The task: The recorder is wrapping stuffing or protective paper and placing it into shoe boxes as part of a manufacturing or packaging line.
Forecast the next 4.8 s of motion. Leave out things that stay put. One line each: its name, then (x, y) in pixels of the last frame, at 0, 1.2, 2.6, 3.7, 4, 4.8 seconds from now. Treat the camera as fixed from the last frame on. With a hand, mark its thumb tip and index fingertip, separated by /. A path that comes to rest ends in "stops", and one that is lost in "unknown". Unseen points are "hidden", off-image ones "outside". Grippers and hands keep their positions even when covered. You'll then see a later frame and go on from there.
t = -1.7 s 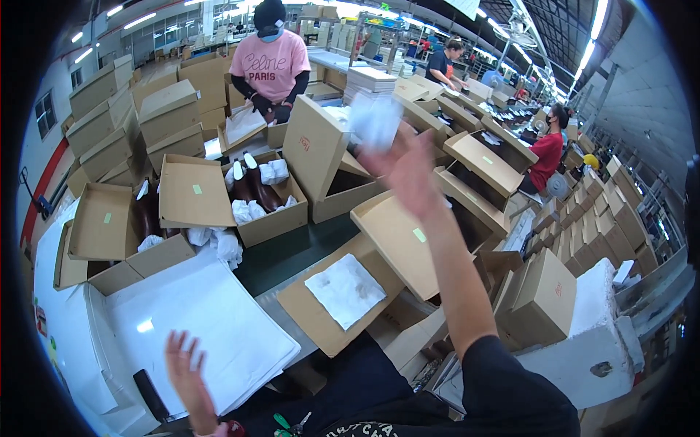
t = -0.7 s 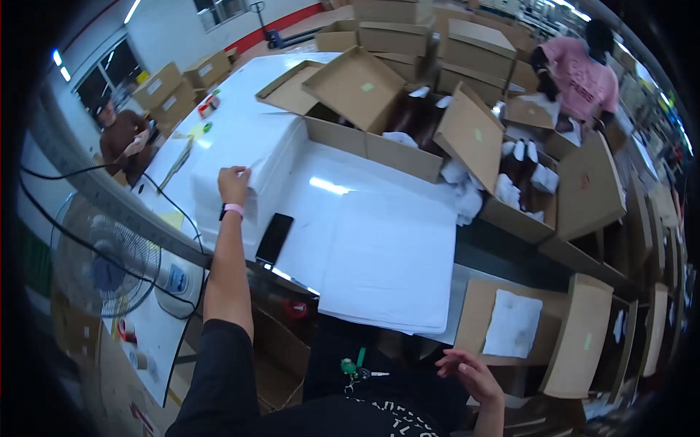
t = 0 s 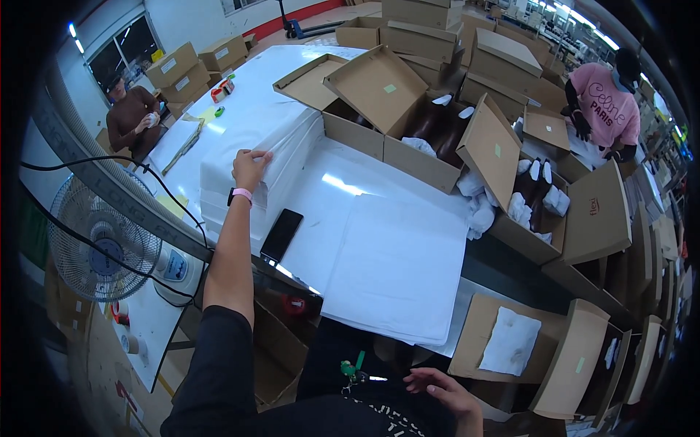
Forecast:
white tissue paper bundle: (266, 140) (267, 165) (478, 329) (485, 292) (493, 282) (512, 291)
white tissue paper sheet: hidden hidden (269, 138) (298, 129) (297, 121) (484, 243)
left hand: (271, 154)/(265, 153) (283, 179)/(279, 182) (254, 151)/(249, 154) (296, 107)/(294, 108) (304, 118)/(302, 116) (467, 307)/(459, 299)
right hand: (425, 388)/(412, 371) (416, 375)/(405, 357) (493, 364)/(497, 352) (502, 360)/(504, 352) (496, 339)/(499, 332) (456, 339)/(468, 314)

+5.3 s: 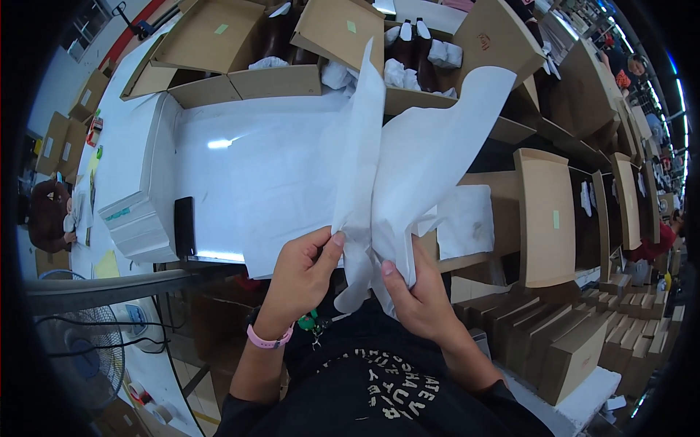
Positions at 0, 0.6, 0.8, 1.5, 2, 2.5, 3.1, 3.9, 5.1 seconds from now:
white tissue paper bundle: (407, 180) (412, 209) (421, 191) (410, 199) (402, 223) (410, 227) (357, 207) (335, 204) (299, 204)
white tissue paper sheet: (359, 164) (344, 189) (363, 165) hidden hidden hidden hidden hidden hidden
left hand: (342, 235)/(351, 245) (347, 260)/(356, 273) (348, 260)/(364, 255) (346, 254)/(335, 233) (351, 294)/(284, 228) (308, 266)/(271, 200) (300, 247)/(314, 226) (291, 222)/(327, 212) (284, 262)/(282, 251)
right hand: (383, 266)/(381, 238) (380, 298)/(385, 260) (365, 293)/(377, 249) (367, 279)/(360, 237) (338, 273)/(341, 243) (334, 257)/(342, 238) (320, 261)/(326, 234) (321, 281)/(335, 224) (313, 245)/(296, 227)

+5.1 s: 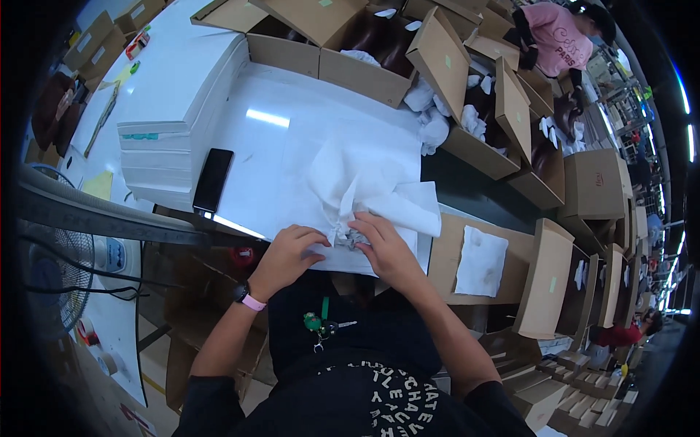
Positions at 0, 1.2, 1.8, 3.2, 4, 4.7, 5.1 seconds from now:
white tissue paper bundle: (361, 202) (373, 198) (362, 184) (348, 164) (340, 146) (320, 134) (332, 127)
left hand: (320, 253)/(323, 241) (346, 230)/(352, 211) (331, 214)/(341, 203) (339, 174)/(344, 160) (330, 148)/(334, 143) (333, 137)/(334, 135) (327, 150)/(324, 143)
right hand: (359, 246)/(352, 224) (400, 221)/(412, 178) (358, 207)/(364, 173) (346, 175)/(353, 173) (341, 157)/(351, 150) (342, 151)/(345, 135) (348, 150)/(354, 133)

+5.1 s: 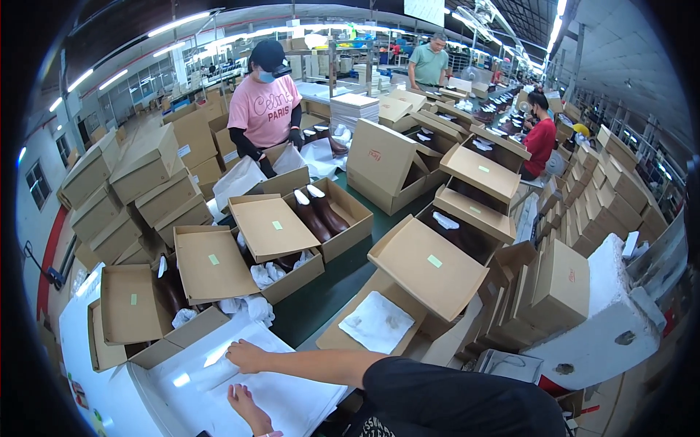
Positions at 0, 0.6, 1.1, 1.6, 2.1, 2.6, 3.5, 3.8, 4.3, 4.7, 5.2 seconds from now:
white tissue paper bundle: (219, 371) (280, 392) (303, 398) (327, 409) (334, 413) (342, 402) (353, 412) (349, 414) (323, 404) (338, 412) (345, 420)
left hand: (232, 386)/(228, 382) (283, 391)/(284, 376) (276, 365)/(282, 367) (301, 392)/(310, 389) (315, 398)/(330, 387) (365, 424)/(349, 399) (348, 409)/(342, 399) (336, 399)/(329, 389) (324, 406)/(300, 397) (337, 425)/(315, 409) (336, 433)/(304, 407)
right hand: (240, 372)/(231, 361) (300, 406)/(297, 391) (324, 405)/(303, 416) (347, 429)/(333, 435) (340, 431)/(333, 429) (348, 416)/(338, 388) (351, 408)/(327, 399) (343, 410)/(320, 391) (334, 404)/(323, 397) (349, 411)/(339, 396) (377, 414)/(333, 395)

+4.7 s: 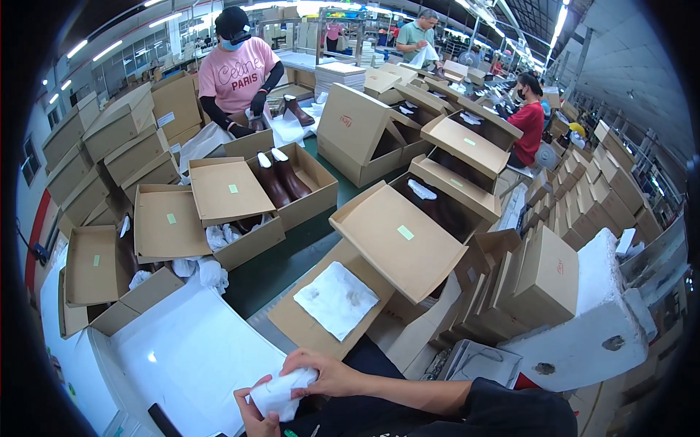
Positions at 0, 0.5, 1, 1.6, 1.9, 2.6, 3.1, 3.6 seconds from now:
white tissue paper bundle: (280, 394) (284, 405) (283, 402) (278, 395) (276, 399) (286, 409) (286, 398) (297, 277)
left hand: (274, 409)/(257, 386) (270, 419)/(245, 383) (278, 409)/(248, 382) (271, 397)/(247, 380) (278, 403)/(251, 383) (299, 410)/(244, 377) (298, 401)/(261, 370) (215, 378)/(213, 358)
right hand: (293, 395)/(284, 375) (318, 404)/(274, 373) (288, 404)/(274, 391) (286, 403)/(261, 378) (289, 407)/(261, 380) (270, 377)/(260, 387) (274, 365)/(272, 380) (318, 281)/(304, 259)

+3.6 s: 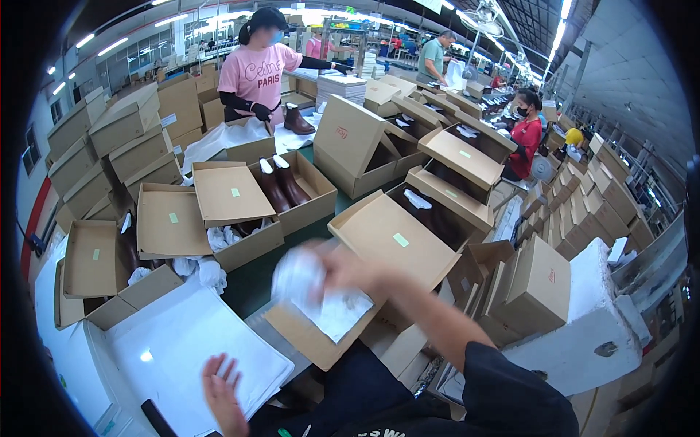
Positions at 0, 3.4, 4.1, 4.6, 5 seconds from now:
white tissue paper sheet: hidden hidden (93, 362) (95, 373) (166, 354)
left hand: (214, 372)/(212, 354) (98, 380)/(92, 379) (89, 378)/(84, 379) (97, 391)/(94, 391) (235, 367)/(221, 361)
right hand: (318, 281)/(304, 261) (283, 356)/(279, 344) (283, 356)/(280, 343) (284, 357)/(279, 345) (250, 351)/(244, 349)

